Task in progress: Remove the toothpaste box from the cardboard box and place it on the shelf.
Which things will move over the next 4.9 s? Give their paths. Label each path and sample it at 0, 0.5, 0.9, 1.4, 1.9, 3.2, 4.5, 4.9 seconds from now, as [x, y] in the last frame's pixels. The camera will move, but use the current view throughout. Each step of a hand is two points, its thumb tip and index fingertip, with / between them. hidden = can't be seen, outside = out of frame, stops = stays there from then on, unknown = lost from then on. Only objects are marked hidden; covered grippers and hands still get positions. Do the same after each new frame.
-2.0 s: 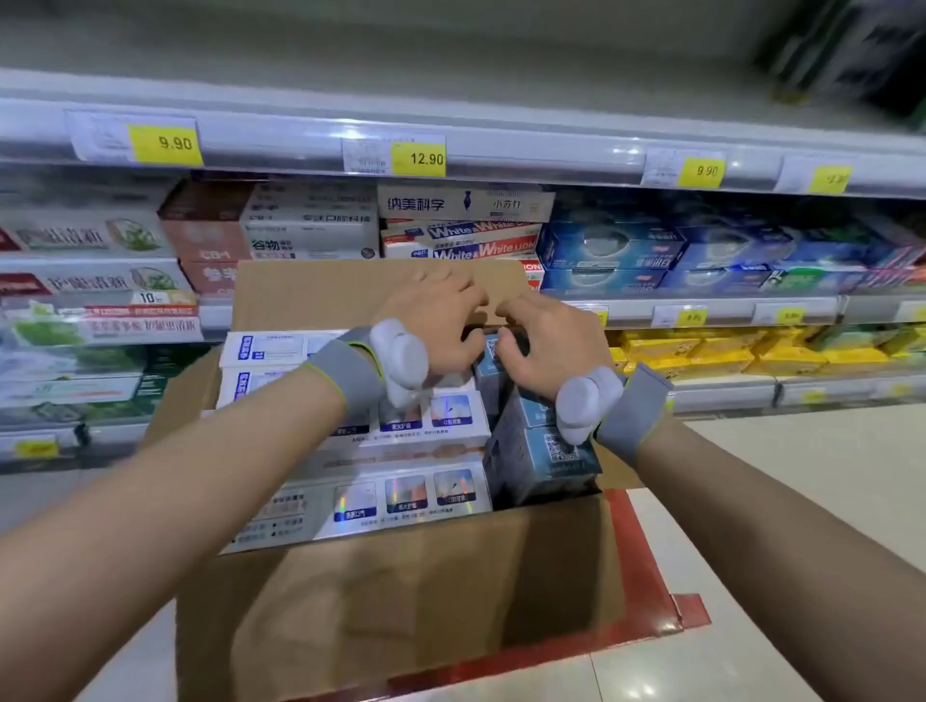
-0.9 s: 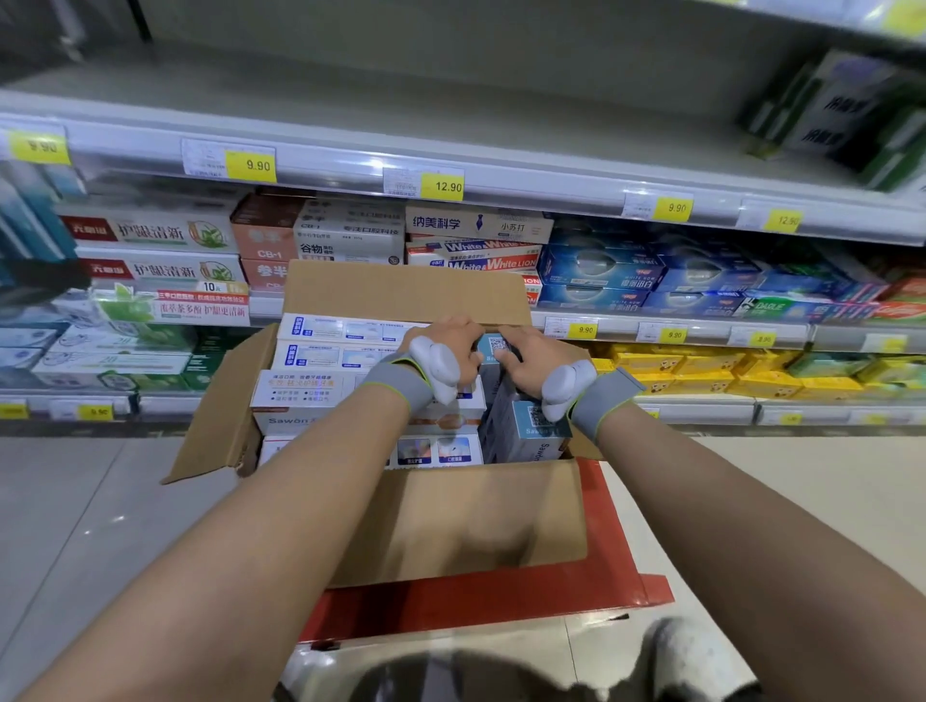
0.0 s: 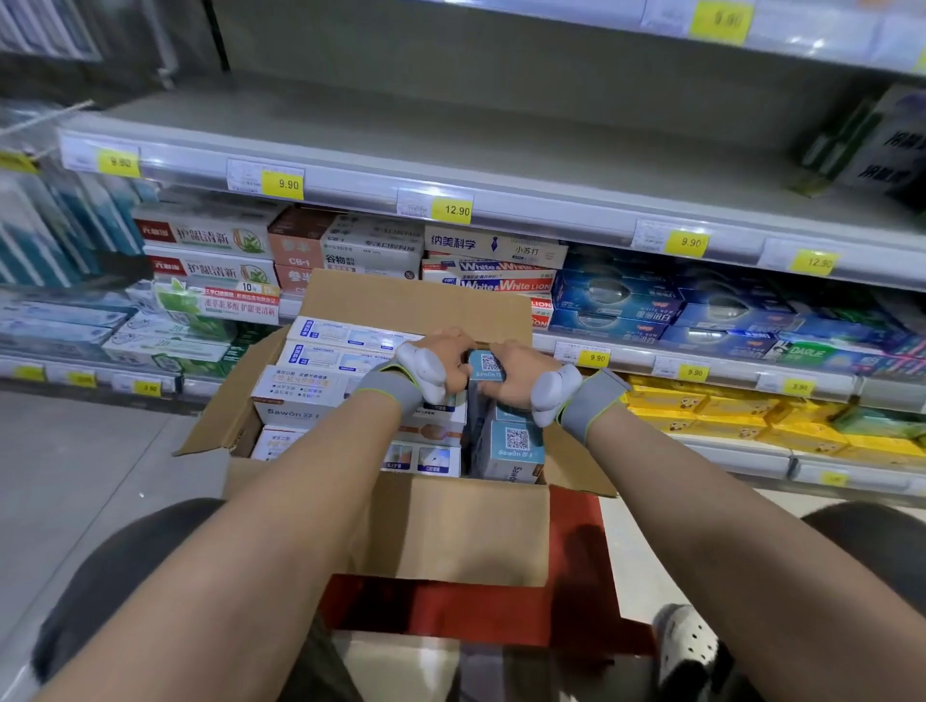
white and teal Sawon toothpaste box: [482, 385] [509, 351] [549, 305] [617, 267] [737, 228] [809, 185] [863, 185] [863, 185]
left hand: [464, 365]/[469, 353] [499, 292]/[490, 309] [560, 256]/[554, 271] [627, 246]/[612, 254] [727, 182]/[710, 201] [773, 189]/[736, 188] [731, 187]/[736, 181] [569, 321]/[564, 316]
right hand: [475, 380]/[486, 364] [506, 306]/[514, 306] [598, 224]/[592, 250] [691, 191]/[667, 225] [754, 144]/[761, 172] [868, 199]/[869, 173] [816, 169]/[806, 174] [608, 285]/[597, 286]

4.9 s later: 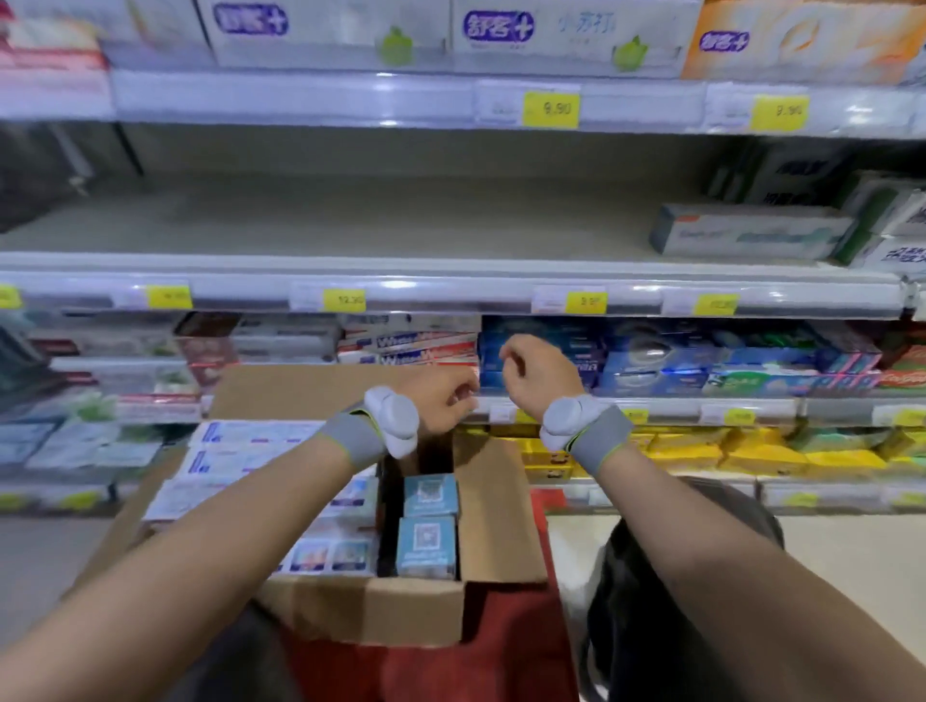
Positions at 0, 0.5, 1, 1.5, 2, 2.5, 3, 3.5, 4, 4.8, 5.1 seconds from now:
white and teal Sawon toothpaste box: [430, 495] [445, 489] [426, 470] [399, 406] [403, 328] [563, 289] [726, 238] [763, 235] [765, 241] [790, 238] [793, 239]
left hand: [474, 400]/[473, 392] [469, 499]/[449, 481] [442, 468]/[438, 431] [401, 344]/[383, 317] [363, 252]/[357, 241] [503, 252]/[494, 237] [649, 244]/[637, 224] [691, 236]/[660, 241] [693, 243]/[669, 249] [715, 246]/[687, 244] [701, 248]/[680, 225]
right hand: [511, 356]/[503, 356] [467, 463]/[460, 466] [469, 464]/[461, 461] [412, 452]/[418, 420] [474, 345]/[457, 361] [658, 289]/[640, 304] [837, 210]/[816, 238] [851, 240]/[839, 246] [839, 245]/[850, 247] [853, 253]/[854, 256] [819, 257]/[828, 259]

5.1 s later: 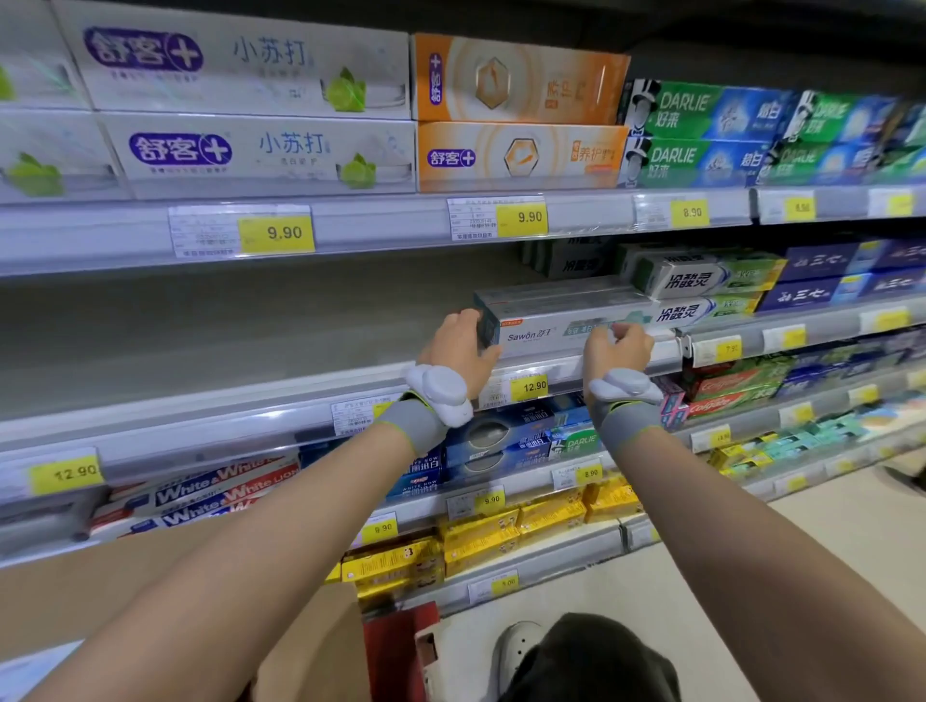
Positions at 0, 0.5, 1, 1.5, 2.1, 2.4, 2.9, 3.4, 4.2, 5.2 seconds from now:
white and teal Sawon toothpaste box: [570, 326] [549, 335] stops
white and teal Sawon toothpaste box: outside outside outside outside outside [135, 667] [243, 505] [386, 410] [532, 292] [580, 281]
left hand: [497, 340]/[477, 315] [364, 439]/[367, 416] [251, 630]/[257, 616] outside outside/[210, 609] [181, 571]/[155, 505] [143, 477]/[143, 459] [290, 421]/[292, 395] [462, 303]/[453, 296] [519, 283]/[505, 281]
right hand: [602, 332]/[612, 329] [459, 417]/[447, 423] [303, 590]/[289, 589] outside/[259, 701] [271, 679]/[261, 692] [277, 649]/[258, 671] [344, 508]/[293, 519] [464, 382]/[436, 381] [594, 276]/[628, 276] [618, 298]/[635, 282]

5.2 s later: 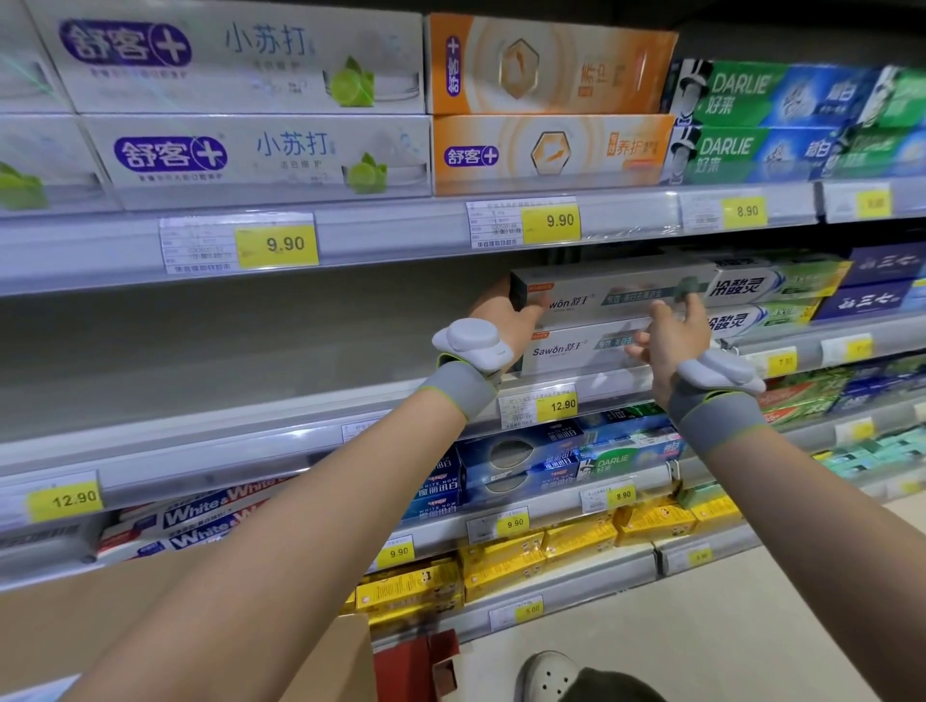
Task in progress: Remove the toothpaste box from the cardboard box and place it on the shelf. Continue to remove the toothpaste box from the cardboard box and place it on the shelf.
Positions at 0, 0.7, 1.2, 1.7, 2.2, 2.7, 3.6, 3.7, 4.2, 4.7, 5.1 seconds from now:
white and teal Sawon toothpaste box: [613, 291] [596, 297] stops
white and orange Sawon toothpaste box: outside outside outside outside outside outside outside outside [147, 456] [327, 365] [359, 355]
left hand: [545, 295]/[529, 291] [444, 359]/[454, 346] [224, 528]/[233, 506] outside/[100, 654] outside outside outside/[21, 678] [57, 697]/[66, 617] [227, 438]/[221, 381] [268, 385]/[264, 321] [278, 367]/[288, 320]
right hand: [656, 309]/[674, 291] [505, 381]/[490, 386] [258, 543]/[244, 564] outside outside outside outside/[97, 668] [109, 689]/[141, 587] [283, 437]/[299, 387] [416, 358]/[432, 309] [434, 353]/[441, 317]

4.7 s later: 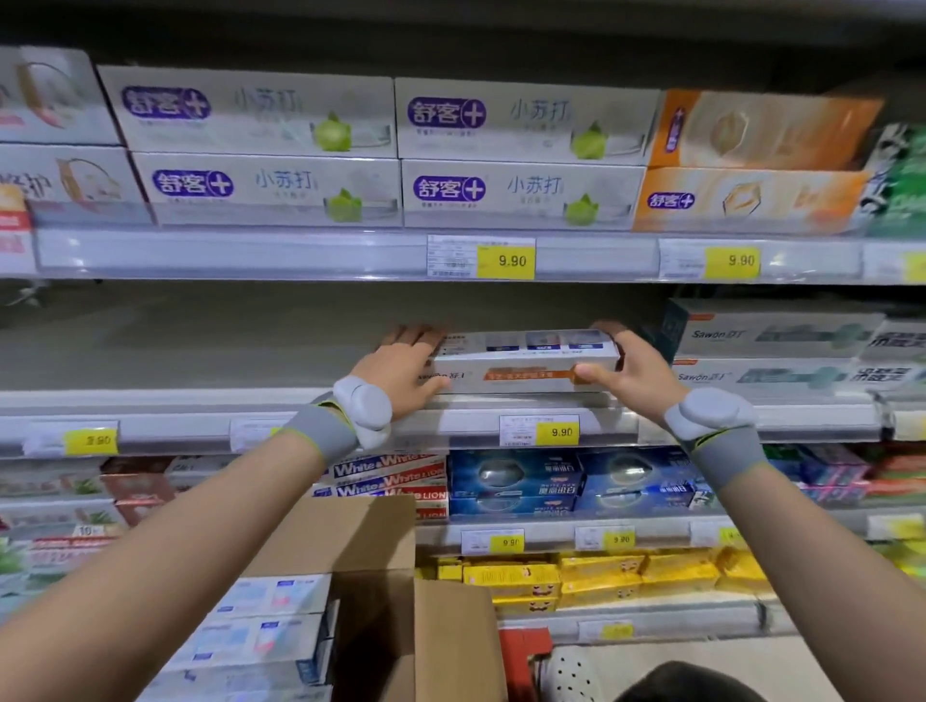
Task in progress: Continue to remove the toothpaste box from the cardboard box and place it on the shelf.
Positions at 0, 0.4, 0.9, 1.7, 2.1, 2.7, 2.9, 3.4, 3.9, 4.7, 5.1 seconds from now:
white and orange Sawon toothpaste box: [506, 362] [520, 359] [535, 352] [552, 355] [567, 348] stops
left hand: [450, 372]/[449, 320] [448, 359]/[458, 321] [478, 350]/[480, 315] [495, 362]/[480, 313] [406, 428]/[407, 401] [283, 620]/[279, 619] [264, 646]/[268, 641] outside outside outside outside/[245, 691]
right hand: [575, 367]/[589, 326] [581, 365]/[587, 334] [587, 366]/[585, 324] [584, 368]/[588, 378] [438, 436]/[430, 425] [305, 645]/[352, 670] [283, 676]/[336, 695] [291, 697]/[319, 695] outside/[298, 695] outside outside/[289, 701]

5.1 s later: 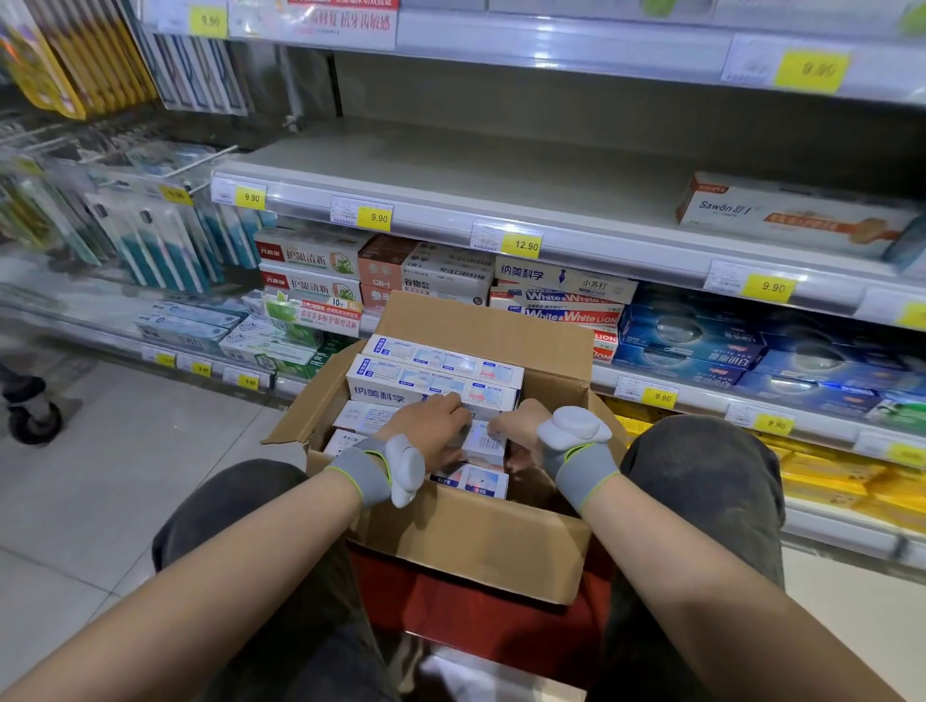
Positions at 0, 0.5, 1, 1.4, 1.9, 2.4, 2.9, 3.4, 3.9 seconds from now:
white and orange Sawon toothpaste box: [427, 434] [431, 432] [439, 406] [490, 341] [594, 255] [708, 200] [756, 199] [792, 208] [789, 224]
left hand: [465, 447]/[464, 414] [473, 442]/[472, 402] [472, 410]/[455, 376] [532, 332]/[519, 297] [653, 249]/[634, 217] [754, 200]/[748, 168] [788, 202]/[769, 176] [814, 208]/[820, 165] [811, 219]/[809, 192]
right hand: [496, 433]/[492, 430] [498, 427]/[511, 443] [486, 376]/[504, 390] [556, 286]/[545, 317] [692, 203]/[650, 246] [807, 164]/[758, 197] [897, 166]/[852, 208] [925, 197]/[883, 232] [901, 224]/[905, 242]

